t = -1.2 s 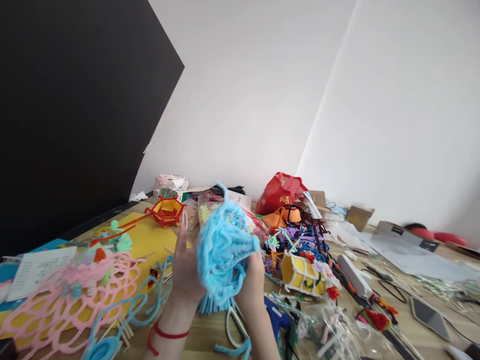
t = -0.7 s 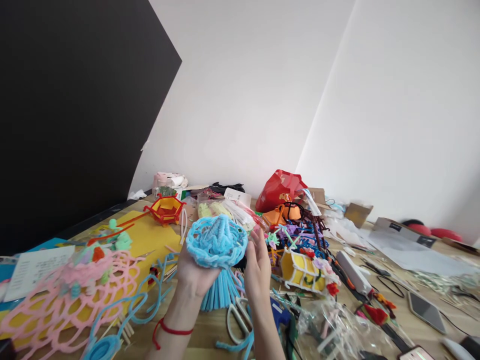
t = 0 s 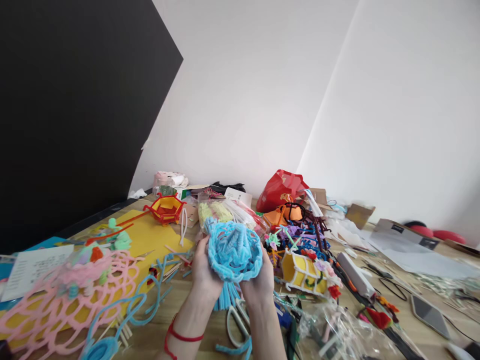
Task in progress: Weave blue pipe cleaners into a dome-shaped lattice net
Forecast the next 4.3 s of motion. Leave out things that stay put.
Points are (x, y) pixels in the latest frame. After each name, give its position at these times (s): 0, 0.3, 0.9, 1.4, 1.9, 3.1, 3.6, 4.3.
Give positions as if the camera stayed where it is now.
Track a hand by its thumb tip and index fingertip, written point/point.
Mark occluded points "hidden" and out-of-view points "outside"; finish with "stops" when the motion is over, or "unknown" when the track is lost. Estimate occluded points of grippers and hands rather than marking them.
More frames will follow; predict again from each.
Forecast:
blue woven pipe cleaner dome: (235, 251) (235, 255) (235, 247) (246, 255) (253, 244) (244, 242) (233, 251) (236, 275)
left hand: (215, 236)/(222, 231) (216, 231)/(223, 227) (204, 228)/(210, 217) (221, 256)/(221, 229) (225, 254)/(226, 229) (221, 229)/(227, 231) (218, 232)/(216, 224) (222, 234)/(231, 238)
right hand: (255, 240)/(247, 234) (256, 238)/(246, 235) (257, 240)/(249, 235) (264, 240)/(257, 236) (282, 237)/(269, 230) (266, 237)/(257, 228) (258, 238)/(252, 238) (261, 243)/(254, 245)

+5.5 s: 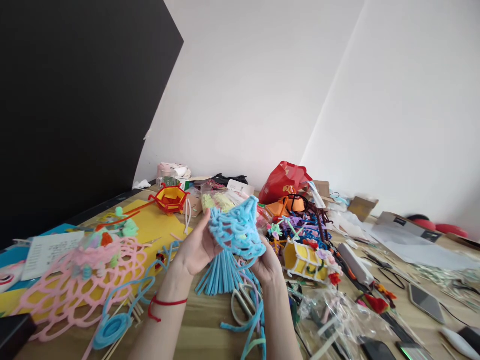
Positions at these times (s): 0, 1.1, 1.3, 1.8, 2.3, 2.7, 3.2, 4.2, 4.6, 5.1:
blue woven pipe cleaner dome: (238, 229) (256, 223) (239, 234) (232, 226) (236, 264) (235, 305) (244, 291) (249, 298) (256, 298) (257, 295)
left hand: (213, 212)/(226, 219) (229, 228)/(225, 210) (225, 235)/(231, 210) (225, 224)/(222, 217) (237, 236)/(243, 225) (236, 234)/(235, 233) (240, 231)/(233, 221) (240, 244)/(259, 239) (246, 243)/(263, 236) (246, 245)/(254, 247)
right hand: (252, 234)/(249, 230) (263, 233)/(262, 221) (258, 231)/(253, 229) (255, 234)/(257, 226) (255, 235)/(251, 236) (241, 259)/(230, 260) (255, 248)/(249, 245) (260, 249)/(247, 238) (265, 251)/(251, 242) (262, 251)/(252, 245)

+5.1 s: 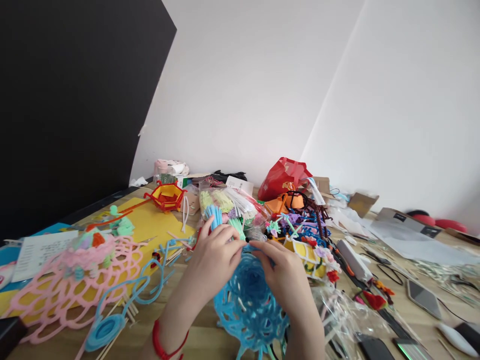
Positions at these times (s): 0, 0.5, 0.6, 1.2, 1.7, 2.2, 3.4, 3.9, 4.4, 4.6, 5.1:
blue woven pipe cleaner dome: (251, 298) (246, 298) (244, 295) (233, 294) (231, 291) (228, 283) (232, 287) (235, 286) (240, 291) (235, 294) (246, 296)
left hand: (240, 246)/(249, 248) (231, 258)/(238, 252) (229, 261)/(234, 254) (229, 241)/(230, 235) (225, 233)/(220, 232) (221, 231)/(224, 228) (232, 247)/(244, 242) (229, 247)/(244, 244) (232, 246)/(244, 245) (230, 246)/(240, 246) (233, 250)/(237, 257)
right hand: (258, 252)/(248, 246) (256, 252)/(240, 253) (254, 252)/(239, 254) (247, 253)/(240, 249) (246, 255)/(240, 249) (245, 250)/(236, 243) (247, 249)/(243, 247) (247, 250)/(243, 250) (247, 251)/(246, 249) (246, 256)/(243, 247) (254, 257)/(248, 246)

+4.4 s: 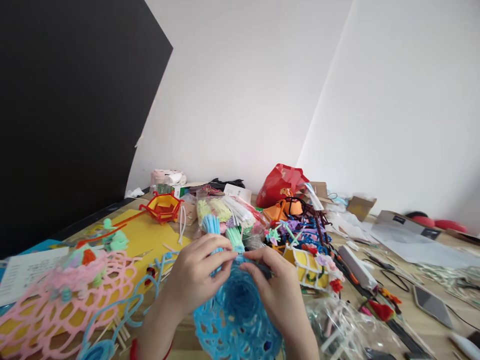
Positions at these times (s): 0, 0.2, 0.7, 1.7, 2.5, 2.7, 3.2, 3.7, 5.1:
left hand: (229, 260)/(241, 258) (227, 259)/(238, 259) (230, 263)/(234, 272) (228, 260)/(223, 269) (234, 253)/(231, 246) (235, 252)/(233, 241) (239, 269)/(238, 259) (236, 257)/(243, 263) (230, 261)/(241, 243)
right hand: (245, 264)/(243, 261) (244, 270)/(241, 260) (252, 271)/(245, 259) (250, 266)/(240, 262) (252, 266)/(241, 262) (253, 263)/(242, 260) (259, 262)/(248, 257) (248, 262)/(241, 257) (247, 261)/(238, 262)

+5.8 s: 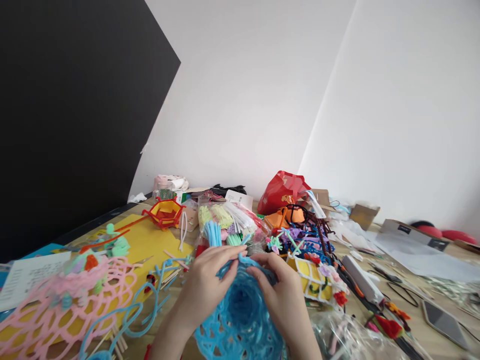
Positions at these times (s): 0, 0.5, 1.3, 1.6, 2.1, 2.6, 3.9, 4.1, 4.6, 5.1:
blue woven pipe cleaner dome: (239, 312) (248, 315) (242, 312) (243, 316) (244, 314) (241, 311) (236, 314) (236, 313) (237, 309) (237, 297)
left hand: (235, 261)/(248, 248) (241, 264)/(256, 256) (237, 259)/(246, 259) (241, 260)/(243, 260) (239, 261)/(245, 258) (236, 263)/(244, 273) (232, 266)/(243, 260) (232, 265)/(244, 267) (232, 262)/(238, 268) (229, 253)/(235, 257)
right hand: (252, 267)/(250, 263) (256, 267)/(253, 266) (255, 263)/(252, 262) (254, 266)/(251, 265) (251, 262)/(255, 251) (250, 262)/(252, 246) (247, 270)/(240, 245) (247, 269)/(239, 248) (248, 266)/(240, 255) (250, 265)/(243, 261)

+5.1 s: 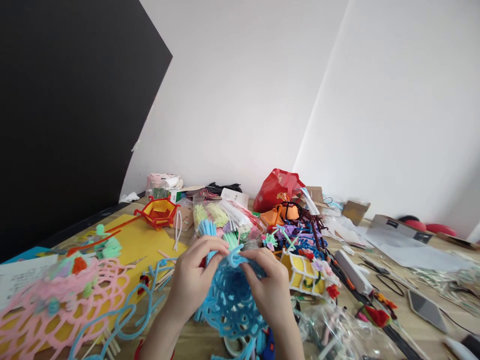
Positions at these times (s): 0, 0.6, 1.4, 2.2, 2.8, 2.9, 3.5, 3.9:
blue woven pipe cleaner dome: (233, 295) (237, 297) (237, 311) (238, 316) (232, 314) (230, 312) (233, 306) (232, 311)
left hand: (224, 251)/(230, 256) (227, 259)/(240, 253) (229, 258)/(239, 261) (230, 254)/(239, 251) (232, 259)/(241, 250) (231, 258)/(238, 250) (232, 260)/(234, 268) (226, 251)/(224, 257)
right hand: (245, 263)/(238, 259) (246, 261)/(238, 256) (243, 264)/(236, 257) (244, 264)/(238, 260) (242, 260)/(234, 254) (242, 260)/(234, 251) (248, 258)/(238, 247) (245, 266)/(227, 263)

